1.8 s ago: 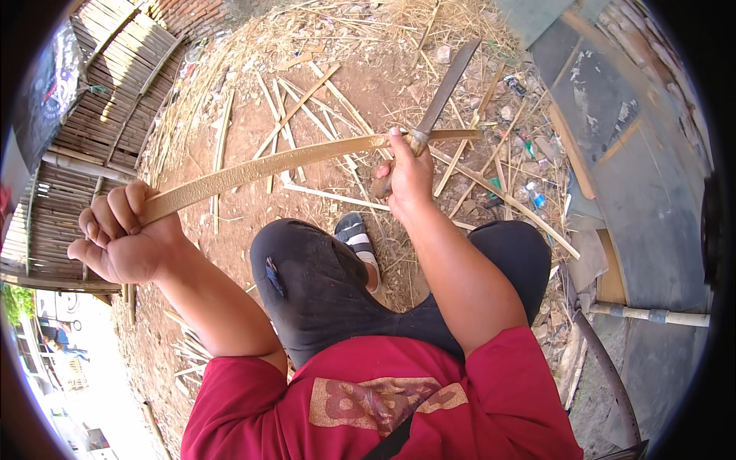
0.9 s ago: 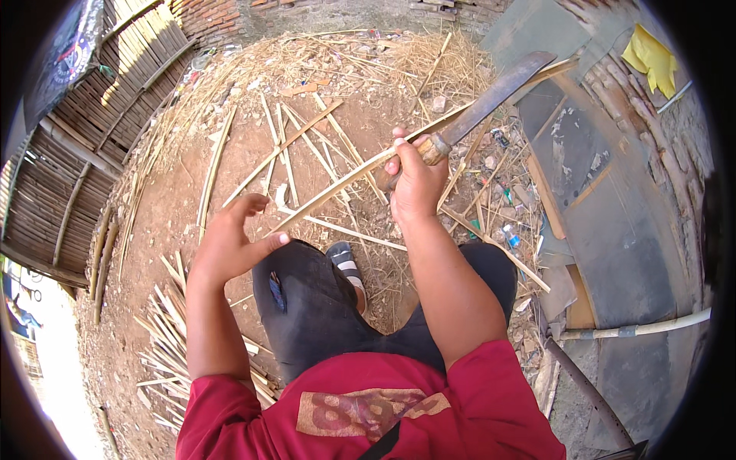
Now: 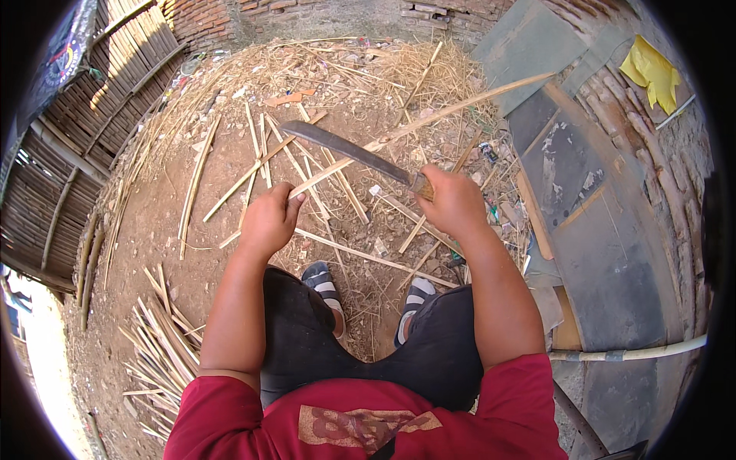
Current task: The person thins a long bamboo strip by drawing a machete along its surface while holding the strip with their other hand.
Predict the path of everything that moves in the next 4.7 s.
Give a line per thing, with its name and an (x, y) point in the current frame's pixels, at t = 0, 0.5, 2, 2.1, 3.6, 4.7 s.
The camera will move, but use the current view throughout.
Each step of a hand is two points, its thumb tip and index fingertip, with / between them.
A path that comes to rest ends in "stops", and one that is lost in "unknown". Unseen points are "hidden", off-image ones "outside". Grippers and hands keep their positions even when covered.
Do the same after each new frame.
long bamboo strip: (408, 129) (421, 121) (424, 141) (425, 139) (330, 195) (327, 228)
machete with wooden handle: (368, 159) (364, 175) (382, 150) (395, 138) (348, 183) (306, 261)
left hand: (301, 196)/(291, 196) (308, 196)/(293, 199) (308, 206)/(298, 214) (309, 207)/(299, 214) (244, 350)/(249, 366) (251, 373)/(246, 382)
right hand: (423, 193)/(429, 181) (426, 204)/(429, 187) (439, 185)/(442, 170) (446, 179)/(450, 165) (409, 214)/(412, 203) (377, 245)/(378, 234)

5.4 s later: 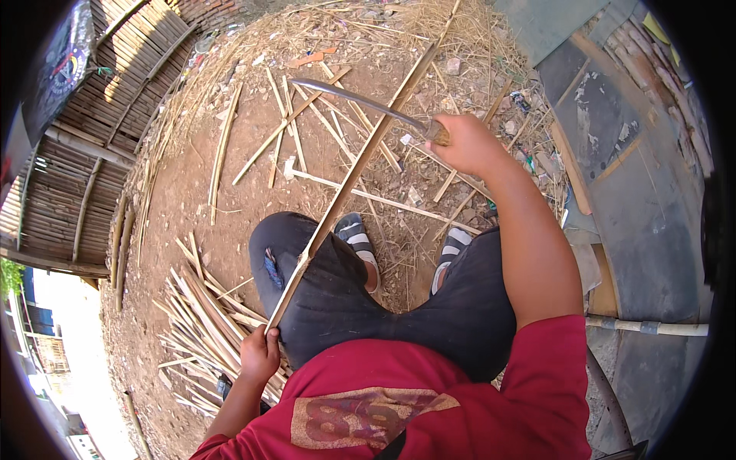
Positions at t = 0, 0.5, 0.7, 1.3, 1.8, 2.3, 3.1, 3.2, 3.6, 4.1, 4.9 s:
long bamboo strip: (354, 175) (357, 170) (361, 182) (358, 180) (358, 179) (342, 174) (333, 170) (333, 172) (322, 165) (326, 174) (334, 178)
machete with wooden handle: (379, 108) (382, 95) (350, 171) (422, 78) (441, 69) (389, 99) (323, 217) (342, 163) (323, 218) (326, 232) (331, 161)
left hand: (276, 328)/(271, 336) (273, 328)/(271, 333) (271, 330)/(268, 336) (267, 326)/(264, 333) (268, 326)/(267, 334) (269, 327)/(264, 328) (265, 332)/(267, 344) (266, 329)/(269, 342) (260, 329)/(269, 352) (267, 332)/(273, 349) (279, 331)/(271, 336)
right hand: (431, 146)/(434, 137) (436, 137)/(442, 129) (425, 159)/(430, 146) (463, 130)/(467, 125) (465, 123)/(472, 120) (438, 141)/(441, 132) (396, 191)/(396, 183) (410, 170)/(411, 158) (391, 202)/(390, 189) (391, 209)/(390, 195) (390, 184)/(398, 173)

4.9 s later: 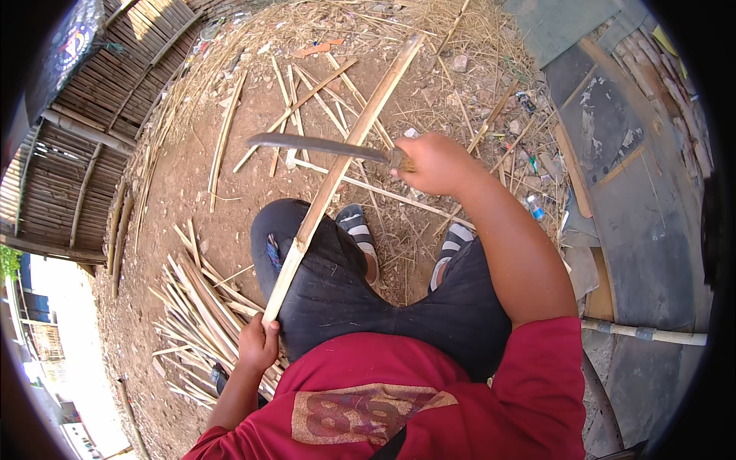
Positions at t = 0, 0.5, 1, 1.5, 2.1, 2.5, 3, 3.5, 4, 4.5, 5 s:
long bamboo strip: (339, 167) (338, 166) (344, 157) (359, 150) (355, 170) (358, 174) (338, 82) (432, 53) (459, 69) (456, 63) (451, 91)
machete with wooden handle: (339, 148) (334, 140) (341, 131) (381, 94) (457, 82) (486, 69) (370, 89) (367, 129) (361, 149) (438, 59) (407, 88)
left hand: (277, 320)/(269, 325) (278, 319)/(270, 322) (277, 319)/(270, 317) (276, 324)/(267, 321) (259, 322)/(241, 323) (257, 318)/(239, 318) (306, 248)/(286, 247) (374, 203)/(350, 195) (378, 203)/(356, 188) (364, 197)/(338, 190) (345, 195)/(319, 190)
right hand: (397, 175)/(406, 165) (395, 169)/(399, 155) (408, 159)/(415, 151) (448, 141)/(454, 129) (501, 131)/(506, 118) (506, 127)/(513, 115) (441, 148)/(450, 131) (454, 156)/(456, 138) (448, 152)/(454, 143) (480, 126)/(487, 118) (467, 138)/(477, 117)

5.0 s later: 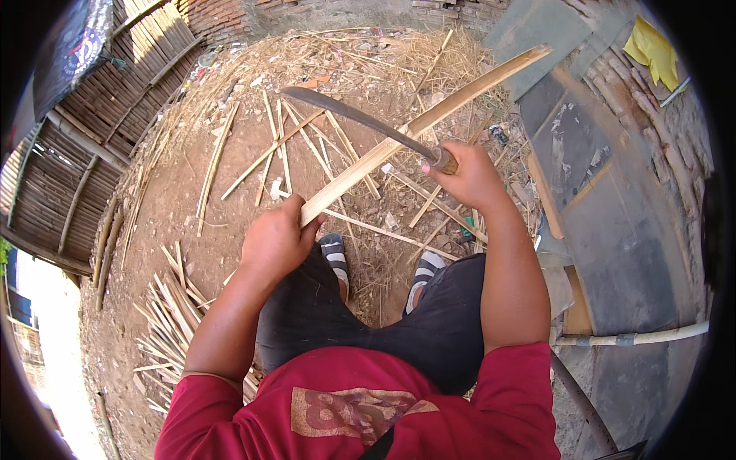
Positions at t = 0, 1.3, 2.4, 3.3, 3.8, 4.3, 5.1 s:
long bamboo strip: (414, 128) (482, 118) (441, 141) (263, 152) (252, 155) (256, 154) (228, 140)
machete with wooden handle: (377, 125) (571, 91) (523, 114) (340, 149) (305, 162) (290, 157) (312, 160)
left hand: (320, 218)/(298, 214) (404, 43)/(390, 39) outside (192, 108)/(224, 109) (181, 118)/(215, 121) (185, 116)/(217, 120) (135, 90)/(162, 89)
right hand: (429, 169)/(440, 150) (498, 115)/(503, 126) (493, 168)/(496, 171) (353, 187)/(369, 179) (310, 201)/(324, 198) (302, 207)/(315, 203) (325, 202)/(335, 195)

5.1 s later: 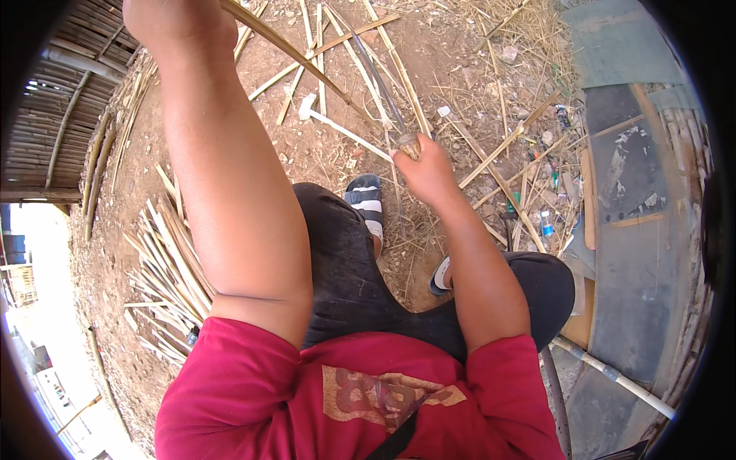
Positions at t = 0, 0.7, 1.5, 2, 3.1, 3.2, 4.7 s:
long bamboo strip: (293, 53) (300, 69) (294, 74) (287, 67) (305, 70) stops
machete with wooden handle: (385, 94) (396, 85) (365, 115) (392, 74) (374, 94) (382, 84) (368, 83)
right hand: (394, 155)/(404, 147) (385, 157)/(397, 148) (380, 171)/(395, 155) (398, 132)/(418, 118) (382, 147)/(397, 145) (385, 142)/(400, 140) (373, 141)/(389, 143)

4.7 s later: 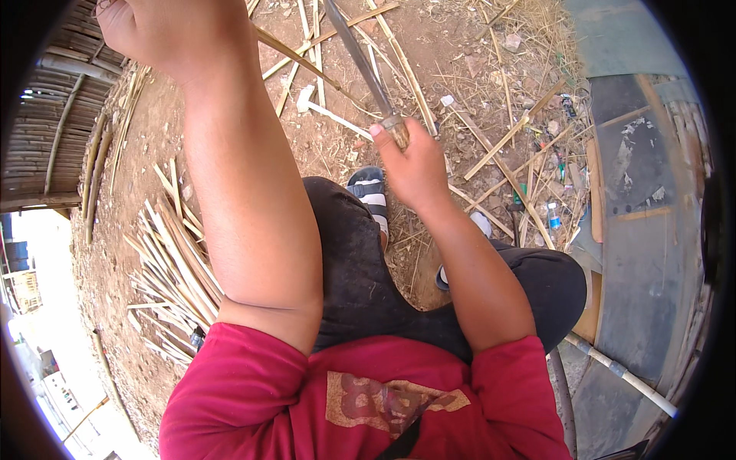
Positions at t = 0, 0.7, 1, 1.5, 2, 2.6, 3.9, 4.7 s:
long bamboo strip: (287, 52) (288, 52) (294, 43) (297, 54) (297, 51) (299, 50) (269, 55) (259, 57)
machete with wooden handle: (366, 69) (401, 57) (360, 99) (351, 78) (393, 54) (388, 74) (356, 108) (392, 114)
right hand: (374, 131)/(390, 133) (387, 110)/(395, 118) (368, 161)/(388, 161) (368, 145)/(387, 138) (378, 121)/(395, 115) (379, 136)/(397, 135) (365, 170)/(383, 158) (391, 174)/(406, 174)

